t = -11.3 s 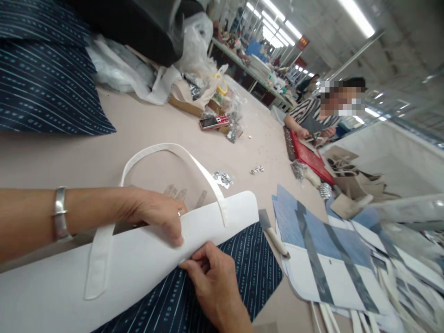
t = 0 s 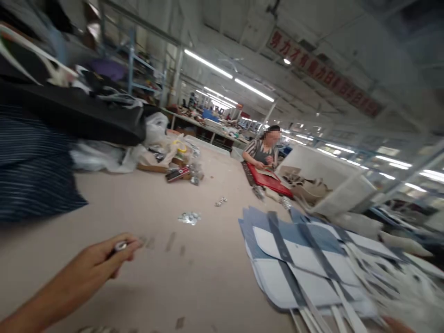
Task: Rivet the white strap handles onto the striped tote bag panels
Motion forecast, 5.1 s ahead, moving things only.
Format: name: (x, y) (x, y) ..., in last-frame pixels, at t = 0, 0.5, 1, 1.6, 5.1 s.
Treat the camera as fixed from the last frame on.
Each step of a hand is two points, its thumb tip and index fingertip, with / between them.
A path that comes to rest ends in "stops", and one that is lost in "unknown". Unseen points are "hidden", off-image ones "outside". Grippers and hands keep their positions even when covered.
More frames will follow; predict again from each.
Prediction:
white and navy striped bag panel with strap: (24, 134) (24, 134) (24, 134) (24, 134) (94, 325)
handful of silver metal fasteners: hidden (126, 270) (111, 281) hidden (50, 293)

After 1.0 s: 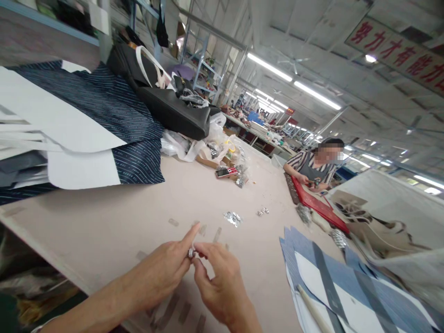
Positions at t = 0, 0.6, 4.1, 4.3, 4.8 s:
white and navy striped bag panel with strap: (73, 113) (73, 113) (188, 283) (189, 283) (181, 291)
handful of silver metal fasteners: (191, 253) hidden (156, 242) (154, 235) (171, 226)
left hand: (187, 253)/(197, 224) (169, 254)/(184, 219) (140, 267)/(155, 270) (145, 257)/(159, 263) (183, 232)/(180, 233)
right hand: (201, 260)/(192, 250) (179, 250)/(169, 248) (306, 270)/(303, 268) (303, 271)/(302, 268) (216, 305)/(213, 302)

